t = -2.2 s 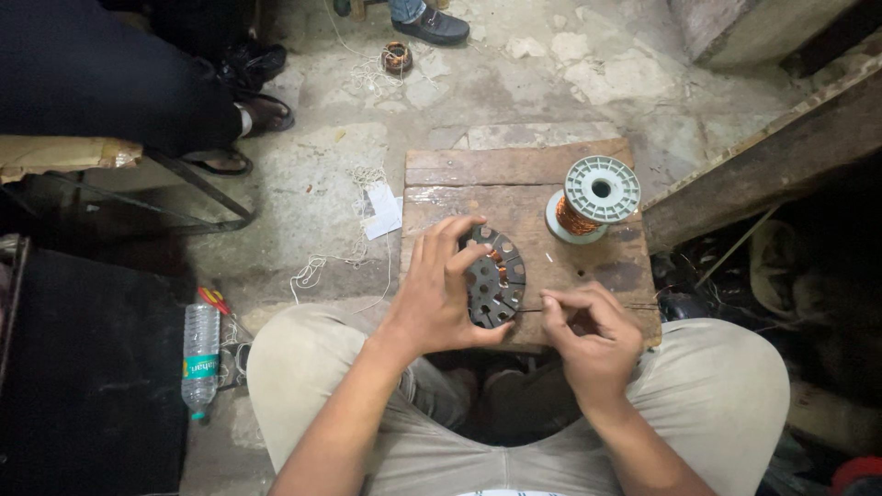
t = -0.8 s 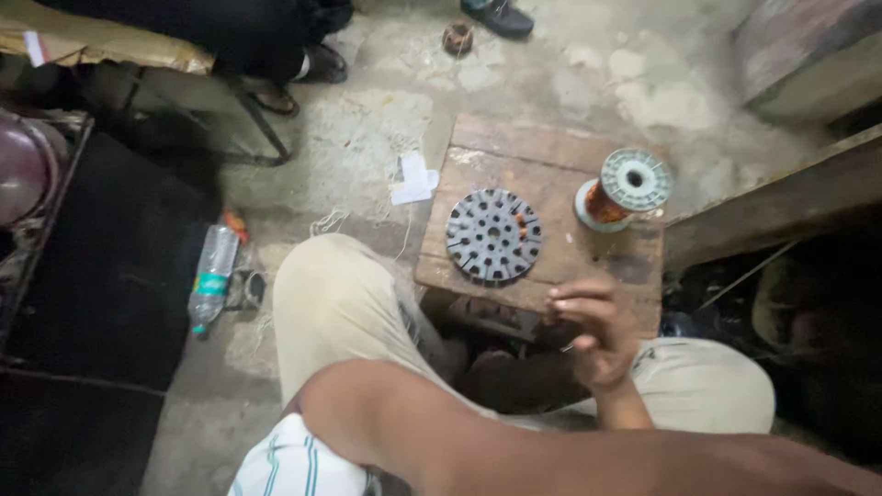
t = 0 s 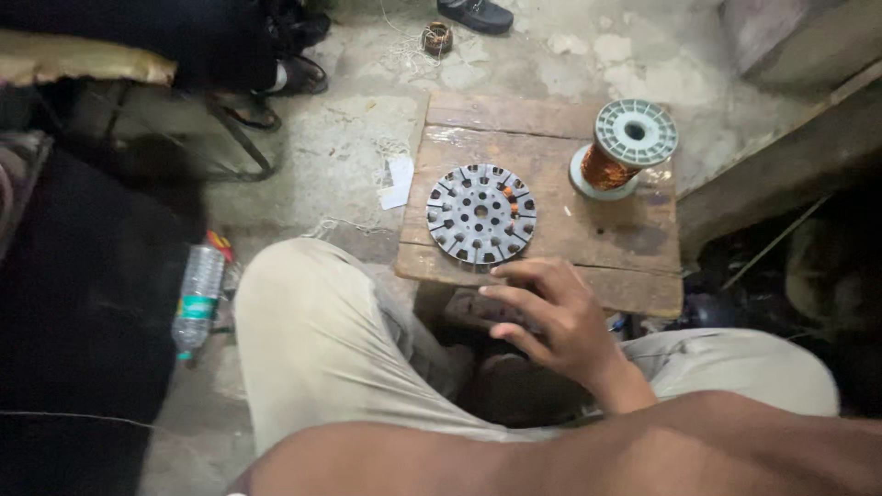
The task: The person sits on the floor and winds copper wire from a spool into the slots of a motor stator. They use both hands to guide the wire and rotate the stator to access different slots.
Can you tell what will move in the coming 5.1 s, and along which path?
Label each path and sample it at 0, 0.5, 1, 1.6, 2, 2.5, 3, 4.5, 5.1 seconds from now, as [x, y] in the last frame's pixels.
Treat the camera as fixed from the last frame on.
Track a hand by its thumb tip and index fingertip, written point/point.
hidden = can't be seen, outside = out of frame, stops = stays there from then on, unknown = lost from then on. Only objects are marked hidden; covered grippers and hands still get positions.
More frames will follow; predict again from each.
round slotted metal motor stator: [481, 214] [481, 214] [481, 214] [481, 214] [481, 214] [481, 214] [495, 203] [487, 188] [497, 200]
right hand: [491, 333]/[490, 290] [490, 328]/[491, 287] [488, 321]/[490, 287] [489, 323]/[492, 290] [492, 327]/[492, 294] [527, 268]/[529, 244] [531, 223]/[537, 199] [576, 256]/[580, 242] [541, 222]/[544, 175]

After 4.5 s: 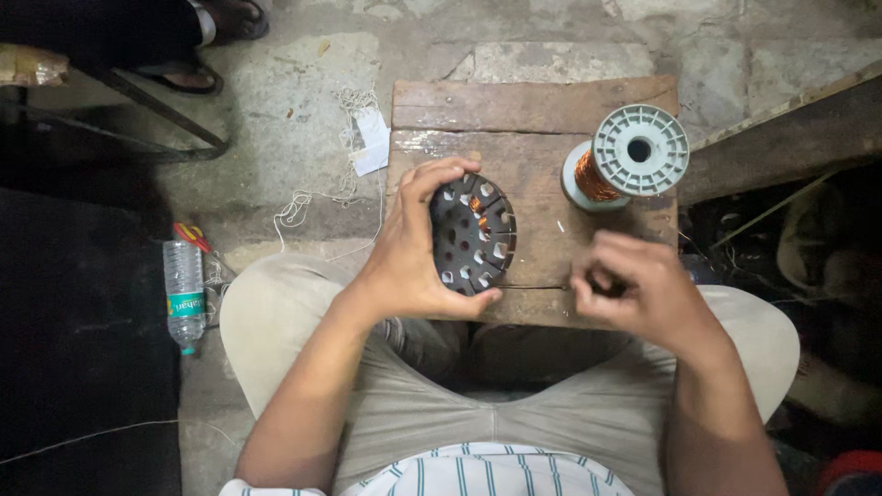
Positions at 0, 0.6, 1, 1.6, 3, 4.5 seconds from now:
round slotted metal motor stator: [471, 234] [483, 242] stops
left hand: [497, 295]/[461, 172] [500, 293]/[484, 192] [503, 292]/[489, 197] [502, 295]/[471, 187] [506, 292]/[491, 209] [507, 291]/[477, 195]
right hand: [573, 289]/[578, 274] [535, 266]/[537, 218] [543, 251]/[546, 242] [561, 286]/[588, 278] [551, 268]/[554, 266] [535, 300]/[553, 292]

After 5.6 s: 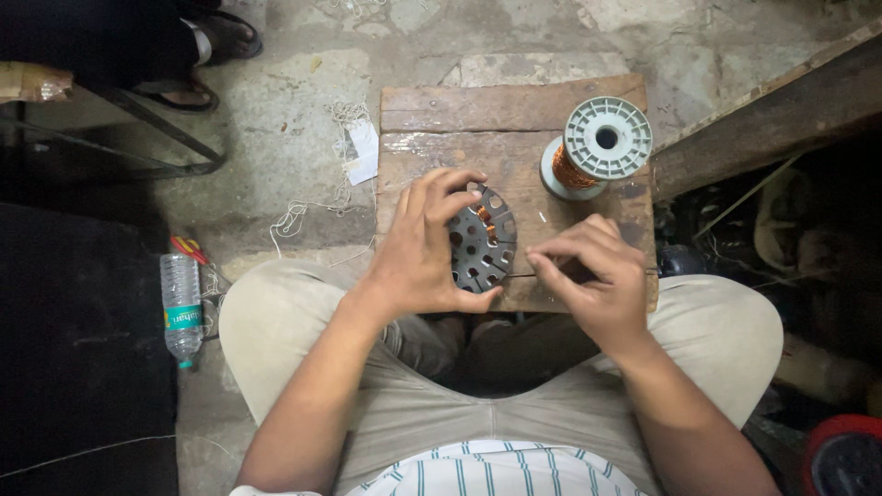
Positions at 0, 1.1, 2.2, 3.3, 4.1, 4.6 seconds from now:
round slotted metal motor stator: [477, 238] [477, 239] [476, 242] [483, 240] [520, 266] [521, 299]
left hand: [500, 288]/[471, 191] [499, 286]/[473, 195] [499, 287]/[475, 194] [501, 285]/[486, 200] [511, 285]/[497, 205] [588, 239]/[563, 96]
right hand: [531, 258]/[539, 252] [527, 252]/[536, 250] [528, 260]/[533, 252] [583, 274]/[603, 272] [708, 450]/[717, 456] outside

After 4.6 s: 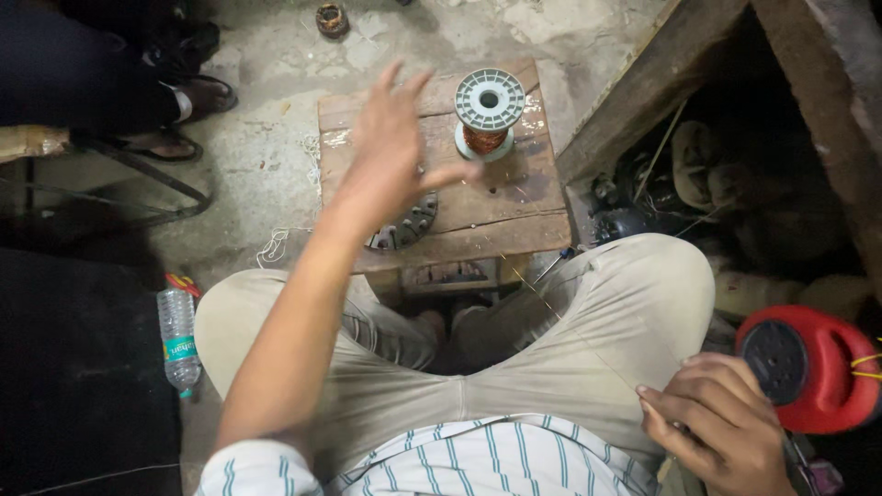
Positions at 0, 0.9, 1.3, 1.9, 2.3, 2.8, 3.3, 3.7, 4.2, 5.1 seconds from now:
round slotted metal motor stator: [397, 214] [397, 214] [397, 214] [397, 214] [397, 214] [397, 214] [397, 214] [397, 214] [397, 214] [387, 192]
grey spool of copper wire: [488, 114] [389, 223] [379, 94] [493, 162] [437, 271] [454, 189] [470, 184] [477, 218] [466, 127] [455, 118]
left hand: [480, 188]/[431, 74] [321, 150]/[385, 154] [438, 117]/[416, 51] [553, 194]/[529, 127] [474, 271]/[491, 218] [478, 239]/[498, 169] [473, 218]/[519, 165] [518, 193]/[506, 148] [479, 159]/[506, 107] [436, 245]/[384, 142]
right hand: [641, 405]/[649, 392] [573, 247]/[581, 243] [476, 344]/[478, 336] [466, 299]/[465, 290] [462, 297]/[455, 293] [487, 266]/[465, 257] [478, 264]/[465, 251] [466, 252]/[474, 229] [463, 247]/[464, 235] [464, 232]/[462, 218]

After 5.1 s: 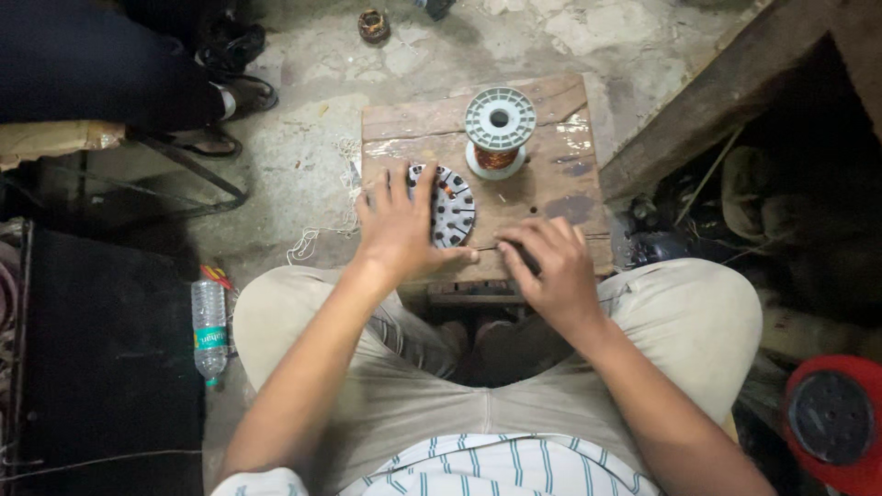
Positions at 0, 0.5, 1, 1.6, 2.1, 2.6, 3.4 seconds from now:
round slotted metal motor stator: [436, 208] [426, 182] [430, 178] [435, 182] [432, 179] [423, 170] [422, 177]
left hand: [473, 258]/[427, 151] [466, 254]/[423, 166] [446, 262]/[437, 182] [444, 265]/[441, 184] [445, 260]/[437, 178] [448, 252]/[428, 162] [443, 261]/[427, 171]
right hand: [504, 248]/[503, 234] [489, 194]/[485, 189] [491, 195]/[481, 193] [492, 190]/[489, 192] [492, 188]/[487, 188] [491, 187]/[484, 192] [509, 176]/[509, 175]

